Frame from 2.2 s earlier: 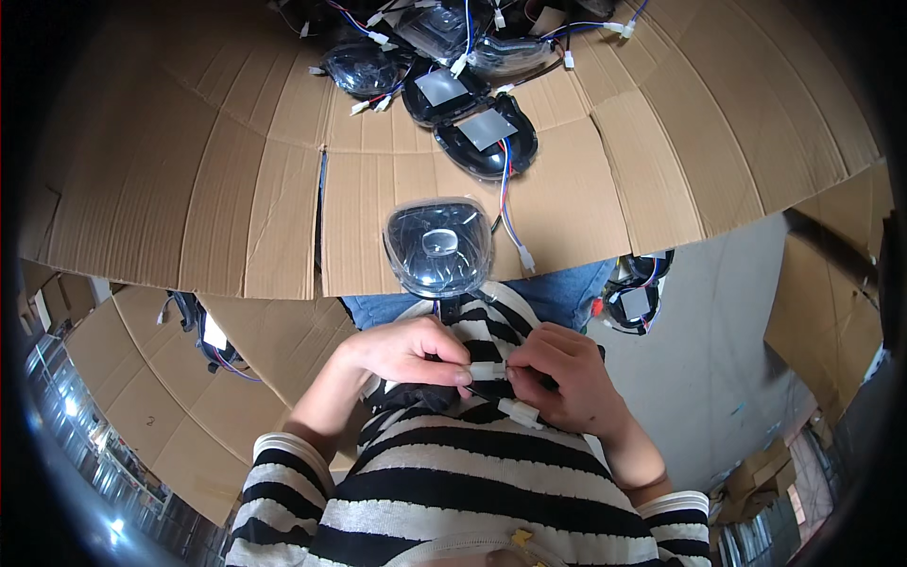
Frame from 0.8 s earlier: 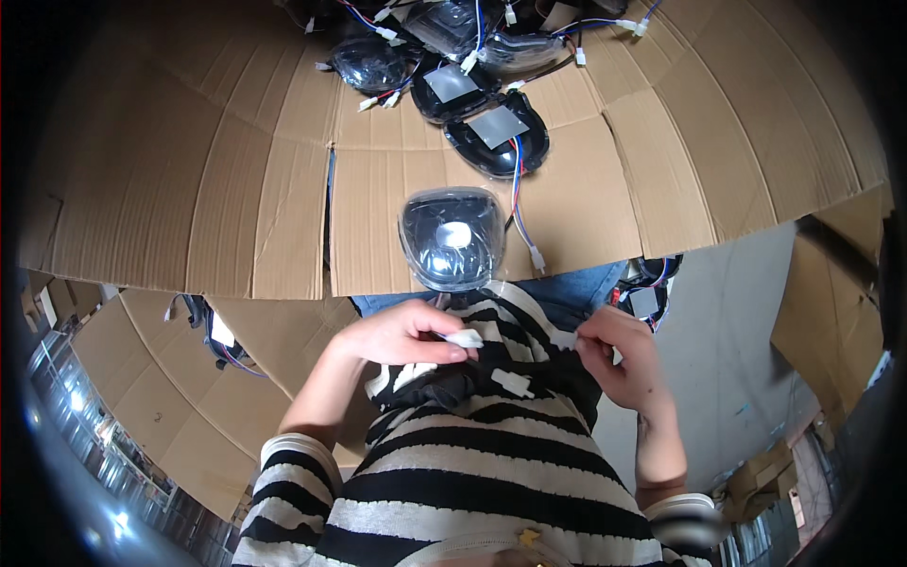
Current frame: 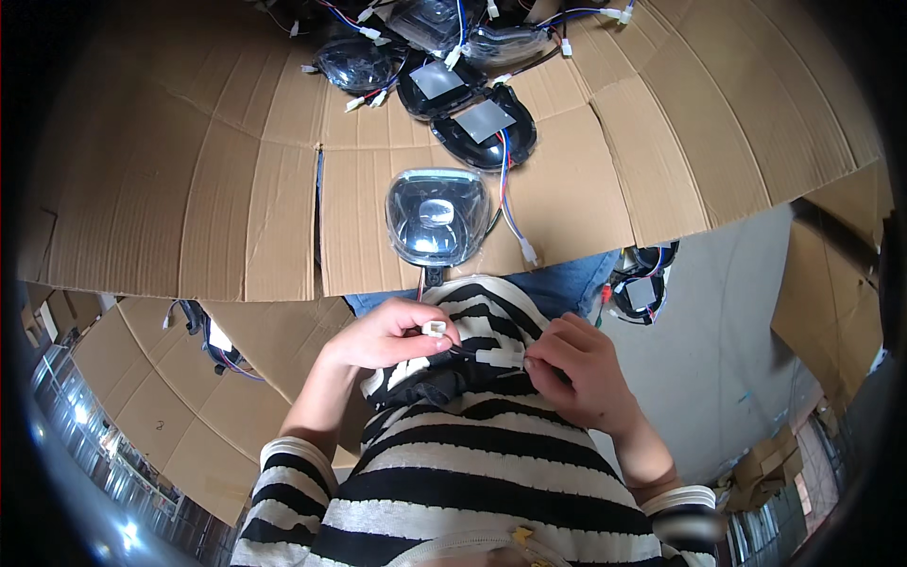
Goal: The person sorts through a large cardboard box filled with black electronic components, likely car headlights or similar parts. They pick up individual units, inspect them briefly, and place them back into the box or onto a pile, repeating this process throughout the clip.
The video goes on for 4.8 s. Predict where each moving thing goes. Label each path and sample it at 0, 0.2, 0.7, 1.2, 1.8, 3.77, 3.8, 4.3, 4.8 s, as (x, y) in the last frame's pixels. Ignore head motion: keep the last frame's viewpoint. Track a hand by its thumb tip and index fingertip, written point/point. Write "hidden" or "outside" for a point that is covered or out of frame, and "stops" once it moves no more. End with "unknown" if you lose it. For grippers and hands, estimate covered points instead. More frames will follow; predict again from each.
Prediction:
black headlight with clear lens: (438, 217) (435, 218) (182, 387) hidden hidden hidden hidden hidden hidden
black headlight with clear lens: (485, 129) (485, 129) (485, 129) (485, 129) (510, 151) (397, 203) (397, 202) (400, 224) (399, 224)
white test connector with lead: (513, 360) (512, 358) (547, 329) (568, 319) (587, 327) (465, 312) (463, 313) (506, 334) (447, 377)
left hand: (446, 343)/(457, 341) (448, 345)/(457, 342) (106, 435)/(103, 422) (296, 352)/(291, 340) (544, 114)/(552, 131) (428, 314)/(441, 288) (431, 313)/(443, 286) (418, 325)/(452, 285) (440, 335)/(461, 306)
right hand: (533, 362)/(537, 358) (532, 360)/(536, 357) (569, 333)/(571, 332) (587, 326)/(588, 325) (602, 335)/(603, 336) (477, 319)/(482, 321) (478, 318)/(481, 320) (524, 334)/(524, 335) (474, 368)/(472, 358)

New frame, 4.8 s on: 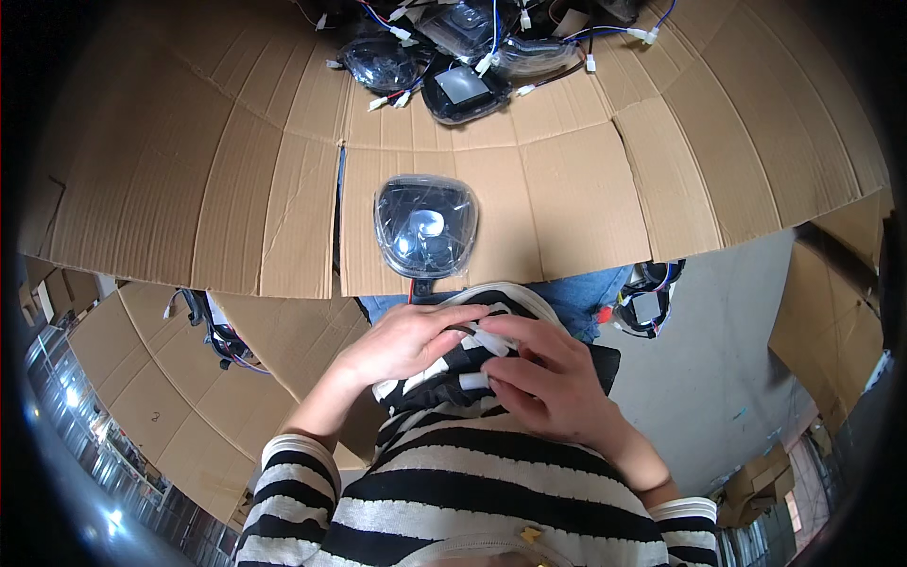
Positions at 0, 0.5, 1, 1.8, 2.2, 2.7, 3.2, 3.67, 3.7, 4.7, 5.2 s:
black headlight with clear lens: (425, 227) (431, 219) (428, 203) (259, 382) (206, 332) hidden hidden hidden hidden hidden hidden
black headlight with clear lens: (463, 91) (463, 91) (463, 91) (463, 91) (463, 91) (464, 87) (481, 206) (484, 246) (484, 246) (543, 126) (419, 240)
white test connector with lead: (475, 381) (520, 370) (515, 348) (563, 318) (540, 334) (553, 328) (511, 242) (522, 254) (522, 255) (546, 281) (463, 342)
left hand: (462, 340)/(484, 312) (449, 348)/(467, 340) (447, 346)/(462, 335) (120, 488)/(103, 469) (160, 352)/(155, 346) (462, 127)/(460, 112) (467, 272)/(462, 268) (543, 195)/(531, 165) (545, 196)/(532, 168) (497, 160)/(506, 202) (430, 301)/(431, 325)
right hand: (501, 374)/(501, 364) (534, 368)/(534, 358) (533, 352)/(537, 346) (571, 333)/(568, 318) (559, 340)/(562, 332) (569, 336)/(569, 326) (530, 243)/(531, 234) (524, 278)/(527, 270) (524, 279)/(526, 271) (559, 288)/(561, 283) (481, 348)/(485, 344)

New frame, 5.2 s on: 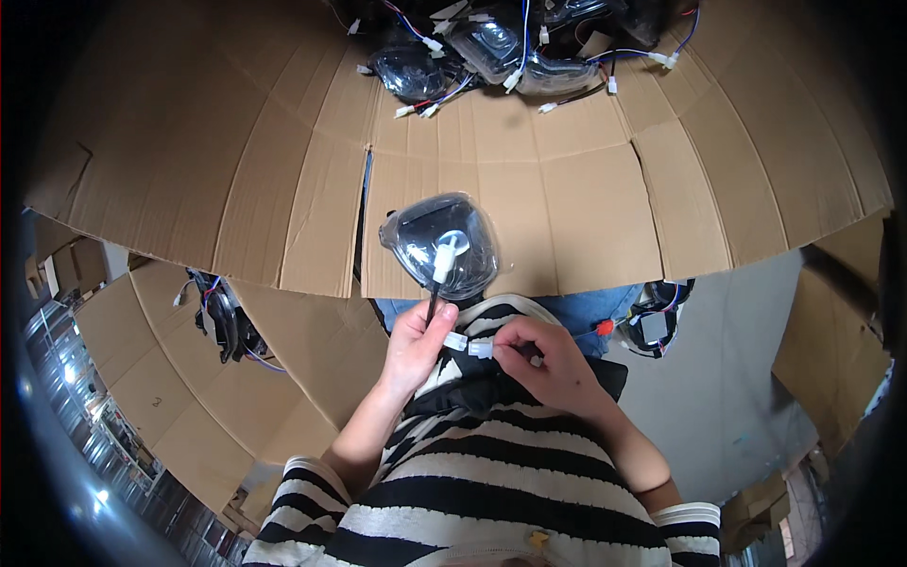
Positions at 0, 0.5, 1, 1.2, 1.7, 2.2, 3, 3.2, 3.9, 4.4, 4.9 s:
black headlight with clear lens: (442, 247) (447, 239) (448, 226) (450, 226) (449, 218) (396, 289) hidden hidden hidden hidden hidden
white test connector with lead: (480, 347) (479, 340) (508, 355) (505, 350) (506, 341) (548, 339) (557, 324) (575, 332) (828, 326) hidden hidden
large cardboard box: (475, 139) (475, 139) (475, 139) (475, 139) (475, 139) (475, 139) (475, 139) (475, 139) (475, 139) outside (470, 8)
left hand: (450, 307)/(449, 330) (460, 310)/(452, 323) (446, 342)/(458, 331) (448, 346)/(459, 337) (448, 336)/(454, 325) (207, 420)/(193, 393) unknown
right hand: (498, 354)/(502, 351) (492, 345)/(502, 344) (527, 356)/(527, 355) (523, 354)/(524, 353) (519, 344)/(525, 346) (559, 343)/(559, 342) (566, 330)/(564, 330) (583, 333)/(581, 333) (819, 334)/(822, 321) (805, 168)/(807, 188) (762, 230)/(761, 241)

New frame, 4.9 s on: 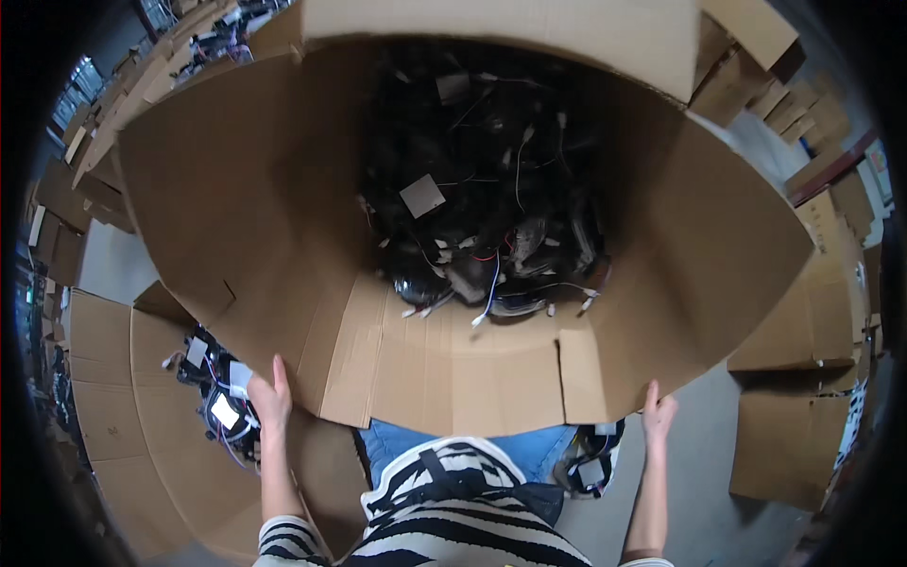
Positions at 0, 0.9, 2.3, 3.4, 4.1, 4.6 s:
black headlight with clear lens: hidden (475, 329) (455, 380) (459, 363) (471, 371) (475, 388)
white test connector with lead: hidden (611, 433) (523, 449) (507, 451) (523, 451) (515, 459)
large cardboard box: (471, 234) (477, 284) stops
left hand: (278, 348)/(268, 343) (430, 362)/(425, 353) (440, 393)/(436, 382) (445, 349)/(439, 354) (446, 338)/(461, 332) (486, 440)/(490, 439)
right hand: (661, 364)/(665, 373) (617, 443)/(618, 427) (533, 453)/(535, 448) (518, 456)/(518, 453) (528, 460)/(524, 456) (527, 460)/(527, 451)

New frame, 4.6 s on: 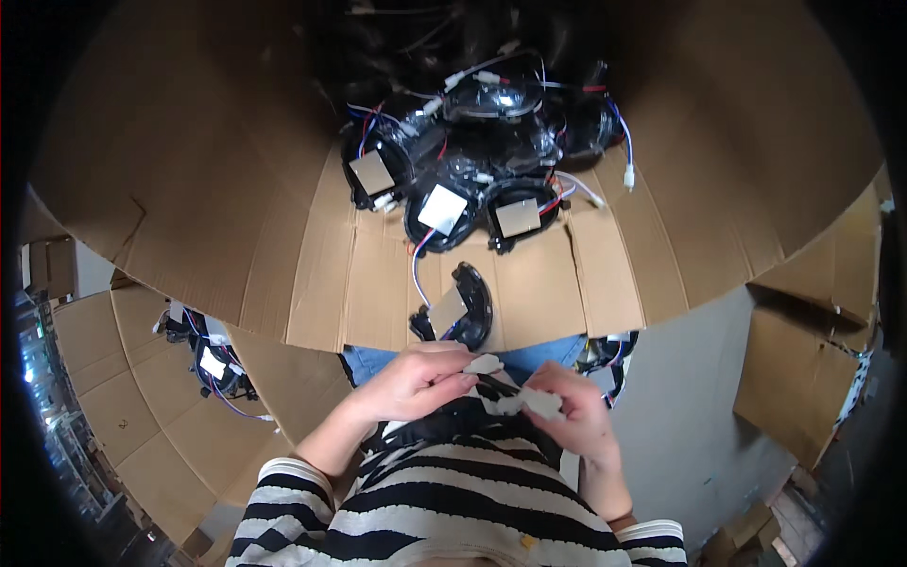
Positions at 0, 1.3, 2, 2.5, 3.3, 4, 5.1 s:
black headlight with clear lens: (456, 310) (457, 301) (461, 305) (461, 307) (155, 361) hidden hidden
black headlight with clear lens: (441, 213) (441, 213) (441, 213) (441, 213) (441, 213) (440, 210) (431, 257)
white test connector with lead: (510, 404) (544, 406) (541, 399) (535, 385) (540, 385) (526, 388) (493, 377)
left hand: (473, 382)/(478, 377) (454, 374)/(461, 372) (441, 368)/(428, 385) (445, 369)/(432, 385) (81, 406)/(85, 398) (419, 244)/(437, 256) (423, 190)/(431, 210)
right hand: (525, 405)/(525, 394) (555, 406)/(563, 399) (560, 396)/(566, 390) (560, 387)/(563, 388) (556, 380)/(561, 374) (542, 387)/(544, 383) (511, 379)/(510, 373)

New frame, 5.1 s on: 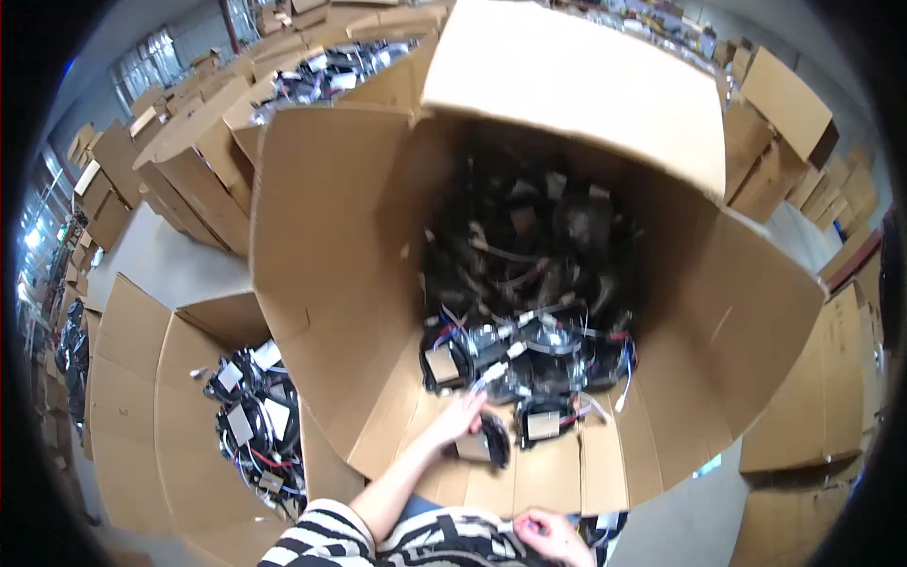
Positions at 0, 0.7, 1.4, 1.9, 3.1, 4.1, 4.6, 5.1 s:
black headlight with clear lens: (482, 441) (490, 445) (513, 470) (502, 455) (520, 468) (262, 420) hidden hidden
black headlight with clear lens: (546, 421) (546, 421) (546, 421) (546, 421) (546, 421) (546, 421) (539, 415) (549, 445)
white test connector with lead: (506, 526) (524, 516) (514, 520) (558, 526) (549, 517) (561, 528) (567, 536) (553, 521)
left hand: (489, 395)/(488, 409) (492, 477)/(509, 463) (496, 525)/(497, 542) (487, 499)/(494, 502) (497, 501)/(487, 514) (210, 384)/(208, 381) (571, 431)/(565, 419) (548, 451)/(550, 452)
right hand: (519, 529)/(519, 525) (534, 519)/(534, 515) (528, 521)/(530, 518) (566, 526)/(570, 523) (560, 524)/(564, 519) (574, 533)/(576, 531) (578, 540)/(580, 537) (564, 526)/(566, 523)

